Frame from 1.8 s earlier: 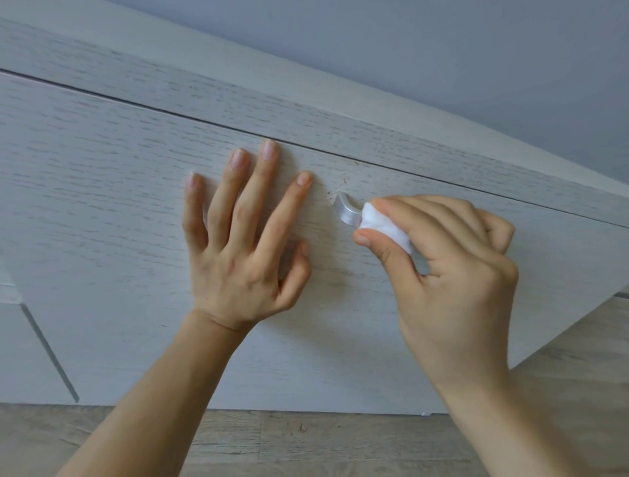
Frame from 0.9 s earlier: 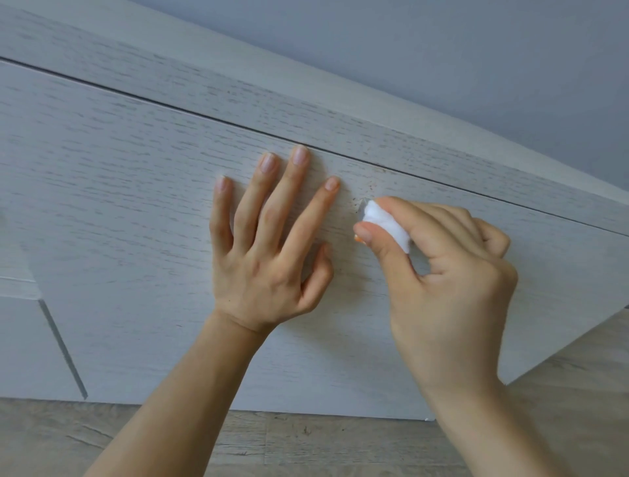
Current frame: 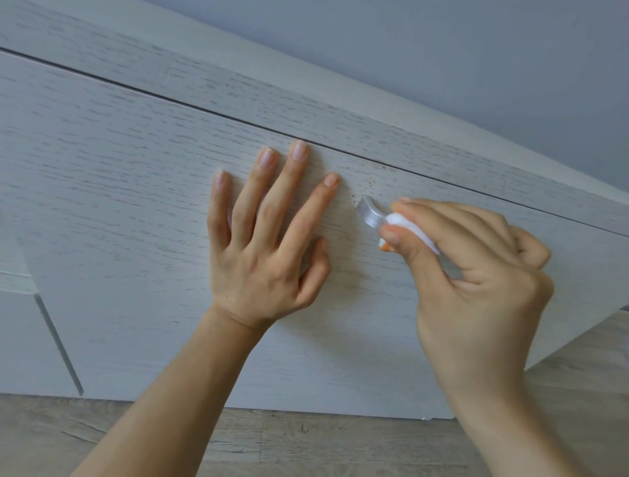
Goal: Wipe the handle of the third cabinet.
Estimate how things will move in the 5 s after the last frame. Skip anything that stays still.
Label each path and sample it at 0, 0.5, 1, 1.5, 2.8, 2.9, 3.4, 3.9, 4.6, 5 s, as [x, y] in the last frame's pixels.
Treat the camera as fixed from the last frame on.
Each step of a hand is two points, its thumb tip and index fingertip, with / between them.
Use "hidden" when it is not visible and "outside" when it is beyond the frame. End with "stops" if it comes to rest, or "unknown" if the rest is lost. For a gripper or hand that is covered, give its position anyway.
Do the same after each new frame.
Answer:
crumpled white wipe with orange stains: [407, 230] [410, 231] [371, 210] [442, 246] [239, 242] [183, 249] outside outside outside outside
left hand: [316, 225]/[323, 161] [316, 226]/[322, 162] [313, 230]/[324, 163] [314, 225]/[320, 162] [113, 293]/[134, 221] [41, 305]/[69, 229] outside outside outside outside
right hand: [397, 219]/[393, 216] [397, 218]/[394, 219] [347, 186]/[366, 201] [423, 231]/[433, 229] [207, 236]/[211, 222] [149, 242]/[153, 230] outside outside outside outside

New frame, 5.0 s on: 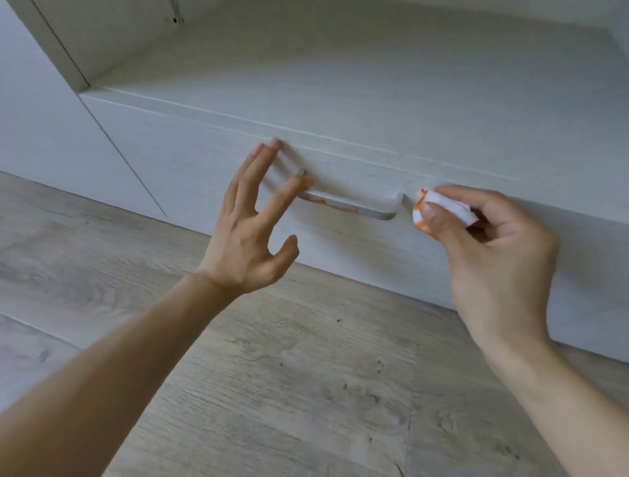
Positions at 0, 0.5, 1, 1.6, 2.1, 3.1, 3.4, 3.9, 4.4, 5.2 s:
crumpled white wipe with orange stains: [440, 209] [410, 209] [422, 214] [397, 216] [419, 218] [397, 224] [378, 226] [367, 223] [372, 210] [362, 211]
right hand: [423, 201]/[432, 190] [409, 202]/[407, 191] [416, 206]/[423, 197] [395, 222]/[402, 195] [388, 221]/[426, 198] [402, 207]/[404, 197] [380, 215]/[381, 204] [380, 206]/[370, 193] [375, 203]/[375, 197] [363, 210]/[365, 194]

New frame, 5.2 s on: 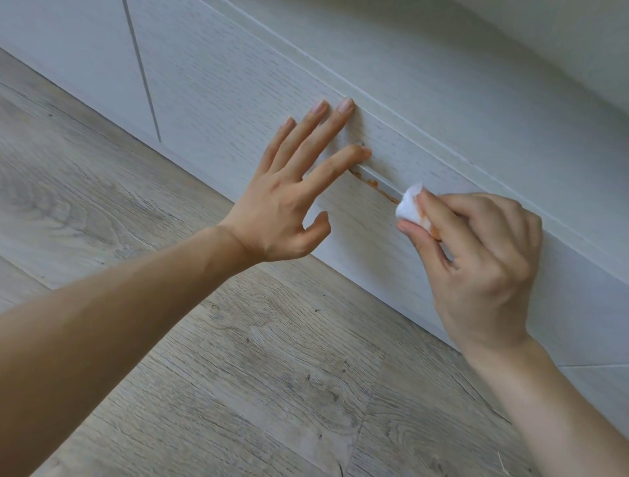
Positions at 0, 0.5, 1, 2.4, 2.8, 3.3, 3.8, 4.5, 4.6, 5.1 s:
crumpled white wipe with orange stains: [413, 208] [406, 197] [397, 192] [387, 184] [389, 186] [366, 169] [384, 178] [395, 168] [367, 161] [354, 167]
left hand: [331, 207]/[360, 140] [330, 208]/[362, 139] [322, 206]/[358, 134] [304, 197]/[351, 129] [303, 194]/[352, 126] [303, 195]/[334, 112] [301, 197]/[336, 117] [299, 196]/[335, 114] stops
right hand: [416, 207]/[422, 191] [417, 193]/[413, 185] [403, 188]/[400, 184] [386, 182]/[383, 169] [390, 182]/[387, 171] [364, 163]/[364, 155] [373, 164]/[378, 160] [388, 144]/[396, 136] [355, 138]/[363, 134] [366, 166]/[365, 155]

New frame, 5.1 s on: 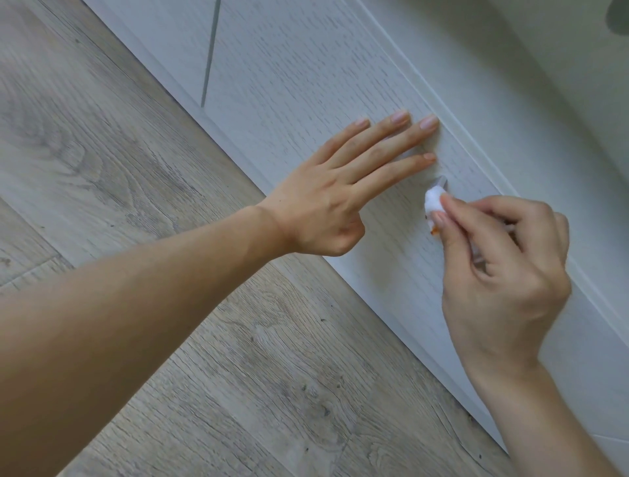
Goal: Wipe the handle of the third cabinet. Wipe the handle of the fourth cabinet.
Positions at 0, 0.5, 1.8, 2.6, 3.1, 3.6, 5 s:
crumpled white wipe with orange stains: [435, 203] [456, 218] [459, 236] [562, 281] [522, 95] hidden hidden
left hand: [349, 206]/[422, 140] [351, 209]/[423, 144] [352, 213]/[426, 153] [348, 208]/[436, 160] [329, 138]/[432, 73] unknown
right hand: [451, 206]/[451, 194] [432, 199]/[436, 197] [473, 237]/[471, 239] [553, 268]/[565, 253] [504, 76]/[512, 50] unknown

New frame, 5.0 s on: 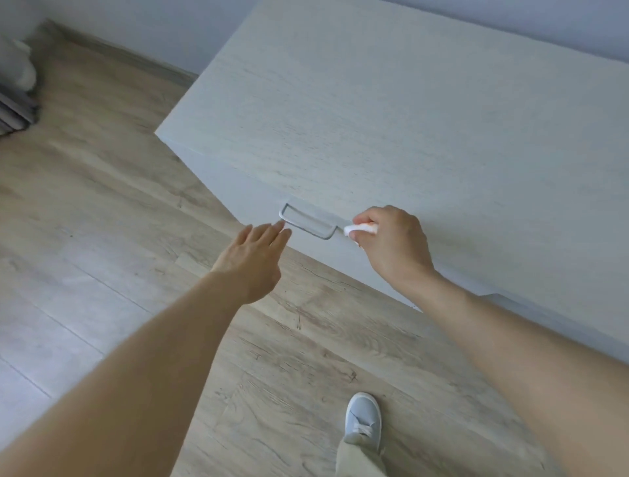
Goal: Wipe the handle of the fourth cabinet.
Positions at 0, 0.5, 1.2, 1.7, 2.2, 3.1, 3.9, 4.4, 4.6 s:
crumpled white wipe with orange stains: [360, 229] [342, 229] [353, 258] [340, 259] [341, 260] [324, 247] [337, 242] [319, 251] [319, 237]
left hand: [280, 258]/[291, 217] [265, 240]/[287, 203] [292, 234]/[290, 208] [298, 227]/[291, 206] [302, 225]/[285, 203] stops
right hand: [351, 227]/[353, 218] [335, 225]/[339, 219] [352, 250]/[361, 249] [340, 253]/[344, 250] [339, 247]/[343, 252] [322, 242]/[328, 238] [336, 235]/[338, 231] [320, 247]/[319, 250] [317, 236]/[322, 233]

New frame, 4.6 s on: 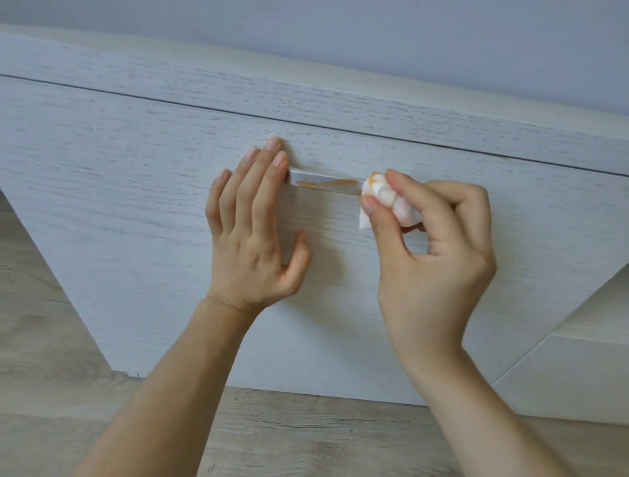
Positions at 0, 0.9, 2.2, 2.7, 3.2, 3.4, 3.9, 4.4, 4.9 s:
crumpled white wipe with orange stains: [386, 198] [374, 188] [364, 189] [317, 185] [326, 187] [321, 184] [316, 189] [293, 189] [288, 176]
left hand: [305, 222]/[279, 151] [294, 211]/[270, 147] [298, 210]/[269, 146] [299, 207]/[271, 145] [297, 209]/[270, 146] [296, 209]/[270, 146] [298, 210]/[270, 146] [287, 207]/[272, 144] [254, 196]/[226, 134]
right hand: [380, 197]/[398, 177] [365, 172]/[366, 169] [367, 179]/[372, 161] [318, 176]/[312, 166] [323, 173]/[319, 164] [315, 172]/[311, 163] [309, 176]/[308, 168] [284, 175]/[274, 170] [278, 163]/[277, 168]

